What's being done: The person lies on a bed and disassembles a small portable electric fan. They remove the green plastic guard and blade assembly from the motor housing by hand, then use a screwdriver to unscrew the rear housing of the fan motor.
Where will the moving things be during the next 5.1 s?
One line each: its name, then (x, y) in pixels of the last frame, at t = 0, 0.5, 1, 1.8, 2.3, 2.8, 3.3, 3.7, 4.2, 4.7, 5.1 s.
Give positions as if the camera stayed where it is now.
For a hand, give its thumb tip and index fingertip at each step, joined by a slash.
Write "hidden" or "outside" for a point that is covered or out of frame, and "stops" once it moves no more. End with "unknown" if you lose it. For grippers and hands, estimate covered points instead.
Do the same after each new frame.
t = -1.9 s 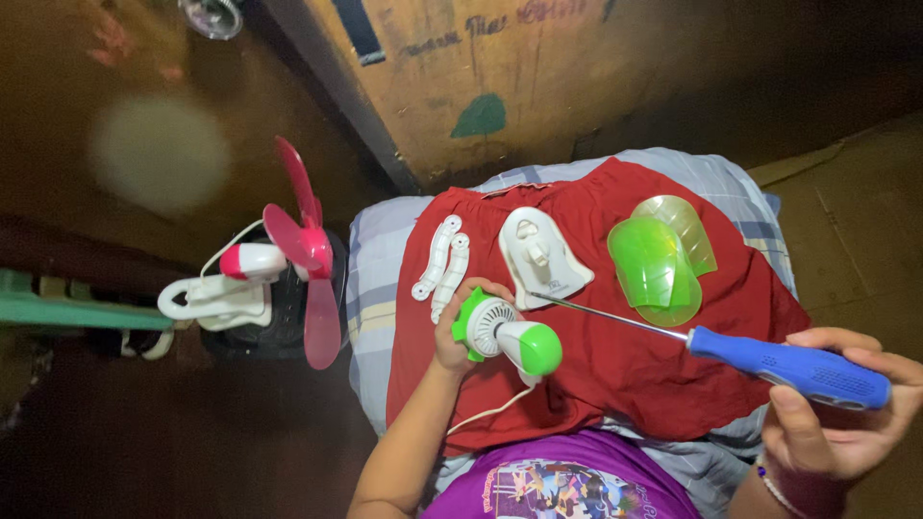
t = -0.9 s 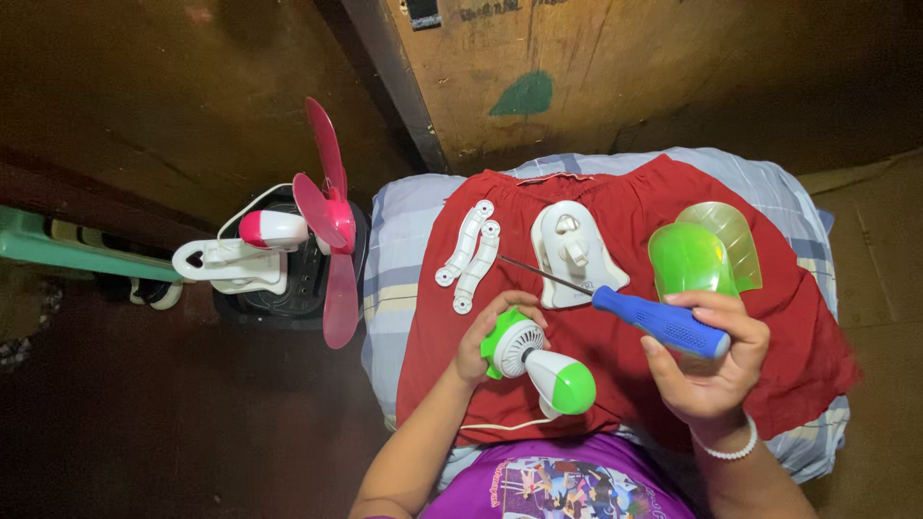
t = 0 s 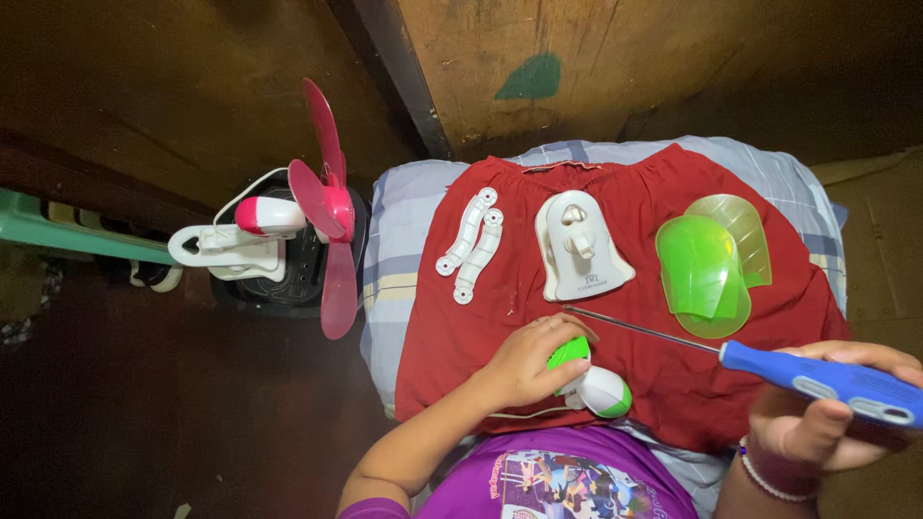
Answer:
blue-handled screwdriver: (746, 358) (728, 362) (731, 358) (719, 342) (636, 312) (609, 335) (629, 328) (656, 332) (800, 347) (698, 385) (663, 401)
green and white fan motor housing: (587, 379) (579, 368) (579, 368) (579, 368) (579, 368) (579, 368) (579, 368) (579, 368) (576, 365) (515, 331) (528, 336)
left hand: (587, 368)/(589, 343) (529, 334)/(527, 317) (509, 311)/(505, 304) (481, 246)/(477, 242) (483, 247)/(484, 241) (509, 311)/(494, 291) (508, 287)/(520, 273) (509, 282)/(512, 279) (566, 363)/(567, 304) (487, 291)/(537, 277) (500, 302)/(541, 279)
right hand: (832, 405)/(899, 369) (805, 410)/(873, 386) (806, 394)/(867, 375) (791, 365)/(835, 351) (679, 340)/(735, 323) (647, 380)/(676, 365) (668, 360)/(716, 344) (718, 364)/(768, 353) (897, 407)/(899, 376) (790, 457)/(864, 415) (707, 468)/(791, 452)

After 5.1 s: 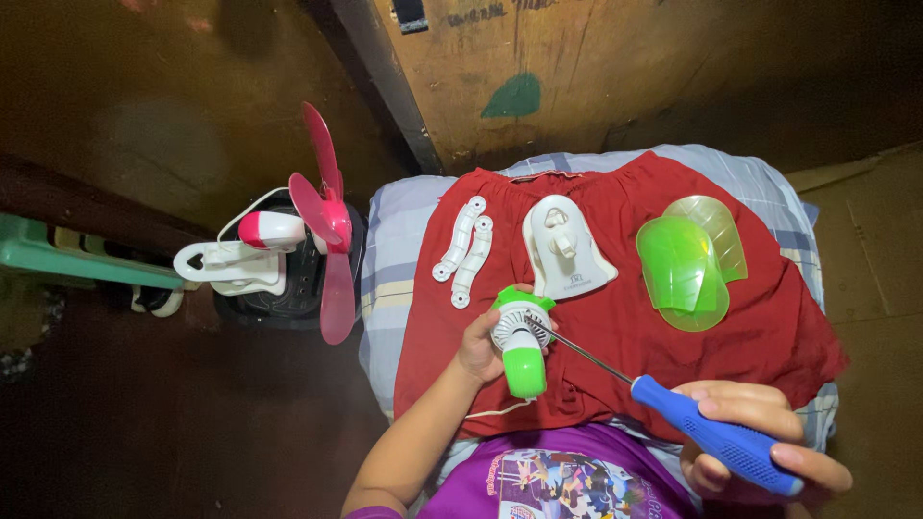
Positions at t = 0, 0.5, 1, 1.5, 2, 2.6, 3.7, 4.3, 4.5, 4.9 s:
blue-handled screwdriver: (653, 395) (666, 398) (837, 408) (831, 433) (785, 452) (854, 466) (714, 452) (683, 436) (672, 443) (711, 428)
green and white fan motor housing: (522, 340) (522, 337) (512, 431) (535, 366) (539, 367) (531, 412) (545, 350) (546, 335) (548, 337) (532, 337)
left hand: (494, 310)/(534, 287) (492, 309)/(532, 287) (478, 392)/(548, 386) (497, 327)/(555, 300) (499, 330)/(552, 305) (489, 385)/(562, 363) (504, 330)/(537, 290) (509, 319)/(529, 280) (513, 317)/(534, 281) (492, 314)/(525, 279)
right hand: (699, 457)/(777, 437) (742, 473)/(805, 437) (823, 456)/(863, 418) (844, 480)/(887, 439) (814, 494)/(853, 447) (811, 474)/(791, 417) (771, 452)/(717, 435) (699, 450)/(674, 429) (693, 468)/(668, 434) (803, 453)/(799, 431)

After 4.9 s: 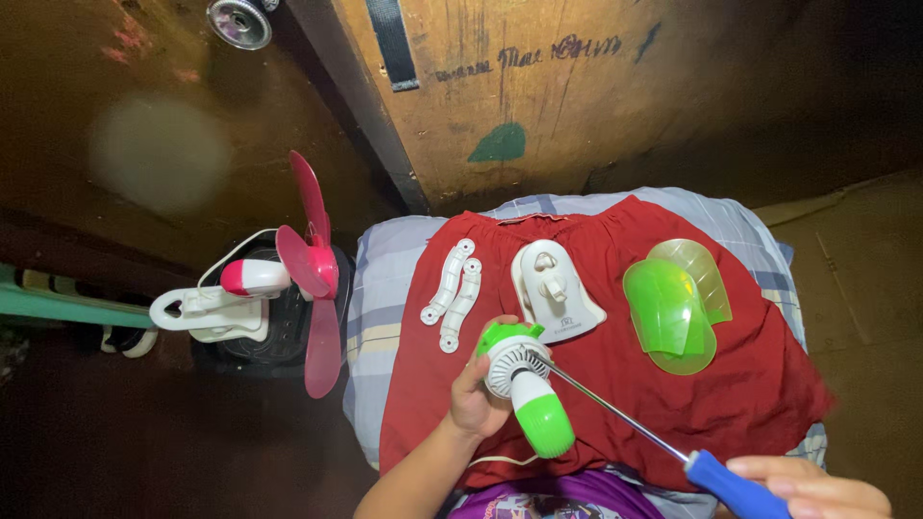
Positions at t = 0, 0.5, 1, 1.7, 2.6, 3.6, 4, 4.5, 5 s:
blue-handled screwdriver: (705, 470) (666, 420) (603, 389) (610, 391) (611, 385) (621, 391) (613, 350) (621, 365) (620, 372)
green and white fan motor housing: (524, 382) (535, 369) (517, 362) (522, 361) (522, 359) (528, 360) (520, 355) (520, 359) (527, 363)
left hand: (482, 357)/(514, 319) (474, 366)/(516, 321) (475, 329)/(505, 321) (486, 347)/(507, 329) (486, 350)/(506, 319) (494, 357)/(509, 325) (488, 348)/(504, 319) (488, 353)/(504, 320) (493, 359)/(508, 326)
right hand: (798, 496)/(792, 472) (756, 492)/(827, 476) (737, 480)/(672, 436) (667, 470)/(723, 442) (773, 514)/(730, 432) (781, 504)/(737, 428) (665, 393)/(684, 342) (655, 393)/(718, 346) (671, 418)/(722, 367)

